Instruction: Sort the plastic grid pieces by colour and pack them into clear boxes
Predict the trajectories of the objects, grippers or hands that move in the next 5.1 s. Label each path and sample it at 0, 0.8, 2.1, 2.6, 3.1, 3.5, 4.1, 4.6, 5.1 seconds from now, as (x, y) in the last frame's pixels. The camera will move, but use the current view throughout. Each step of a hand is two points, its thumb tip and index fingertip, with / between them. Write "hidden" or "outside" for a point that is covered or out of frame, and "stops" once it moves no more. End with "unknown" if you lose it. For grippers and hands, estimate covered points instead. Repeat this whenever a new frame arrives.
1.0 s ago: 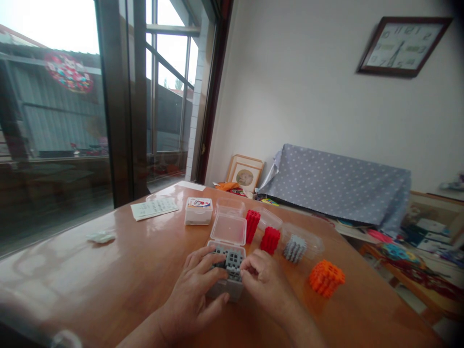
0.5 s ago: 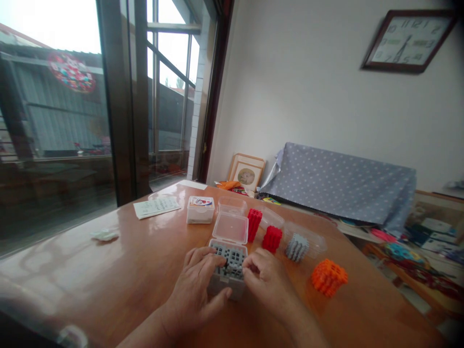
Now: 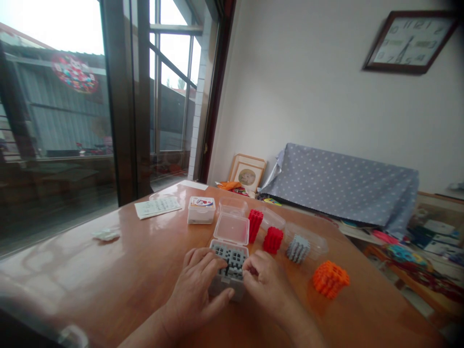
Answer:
grey grid piece: hidden hidden (264, 256) (239, 260) (237, 268) (235, 273) stops
right hand: (251, 273)/(247, 277) (253, 265)/(247, 272) (269, 253)/(270, 255) (251, 262)/(249, 264) (248, 268)/(246, 270) (248, 271)/(244, 274) stops

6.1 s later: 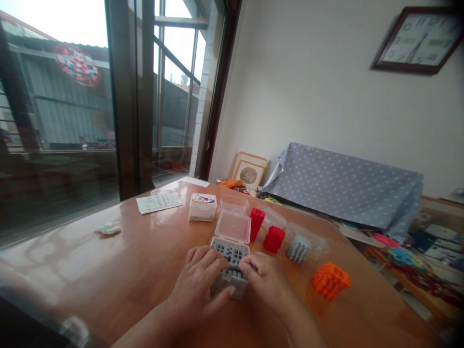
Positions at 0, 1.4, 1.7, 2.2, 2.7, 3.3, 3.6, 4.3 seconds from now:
left hand: (230, 289)/(231, 273) (212, 263)/(219, 257) (206, 253)/(211, 247) (207, 237)/(208, 232) unknown
right hand: (242, 265)/(242, 274) (245, 267)/(244, 272) (246, 263)/(245, 268) (254, 248)/(248, 255) (258, 242)/(246, 248) (260, 242)/(248, 251) (246, 254)/(242, 253) (247, 253)/(241, 254)

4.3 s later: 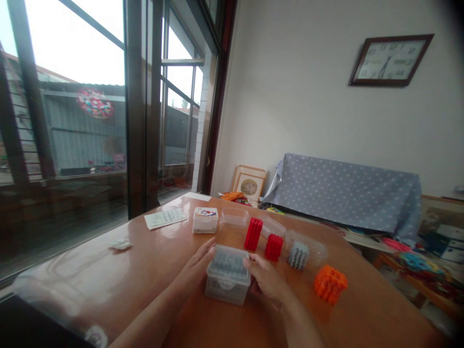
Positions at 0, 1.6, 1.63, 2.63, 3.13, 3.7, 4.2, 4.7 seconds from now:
clear hinged box of grey pieces: (228, 276) (223, 271) (223, 271) hidden hidden (220, 236) (210, 224) (208, 223)
hinged box with printed label: (205, 220) (205, 220) (205, 220) (206, 219) (200, 225) (182, 240) stops
right hand: (246, 258)/(242, 261) (249, 268)/(249, 251) (249, 273)/(249, 250) unknown

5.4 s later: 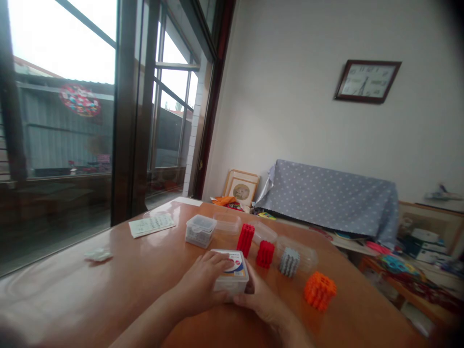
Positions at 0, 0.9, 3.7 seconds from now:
hinged box with printed label: (230, 275) (221, 277) (207, 261)
left hand: (224, 299)/(235, 267) (216, 233)/(215, 235) (239, 234)/(241, 236)
right hand: (238, 299)/(236, 257) (228, 292)/(228, 266) (255, 238)/(249, 237)

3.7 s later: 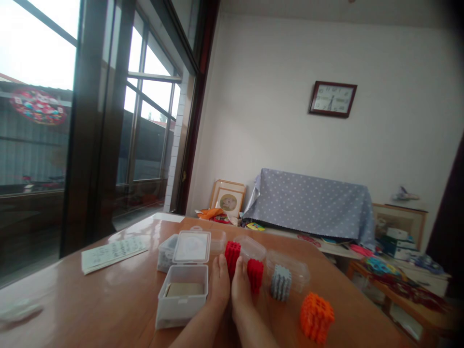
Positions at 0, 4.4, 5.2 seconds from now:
hinged box with printed label: (183, 297) (234, 311) (230, 312)
tall stack of red grid pieces: (232, 258) (275, 306) (270, 303)
left hand: (222, 256)/(226, 257) (237, 322)/(240, 306) (218, 279)/(224, 275)
right hand: (242, 258)/(236, 257) (303, 305)/(284, 293) (315, 294)/(310, 284)

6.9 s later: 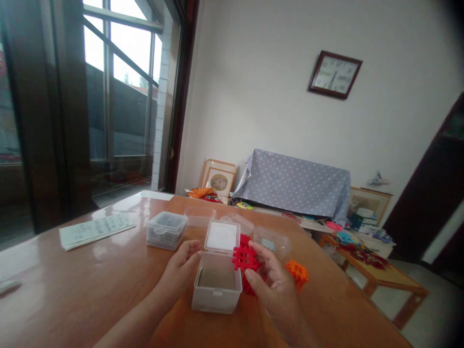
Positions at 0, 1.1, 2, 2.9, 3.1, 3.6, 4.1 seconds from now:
small bunch of red grid pieces: (245, 257) (207, 276) stops
left hand: (203, 250)/(202, 246) (201, 263)/(205, 257) (202, 264)/(204, 258) (205, 262)/(206, 257) stops
right hand: (249, 270)/(252, 246) (206, 285)/(200, 284) (218, 265)/(211, 261) (212, 259)/(205, 256) (244, 244)/(240, 238) (272, 256)/(275, 239) (269, 259)/(269, 241)

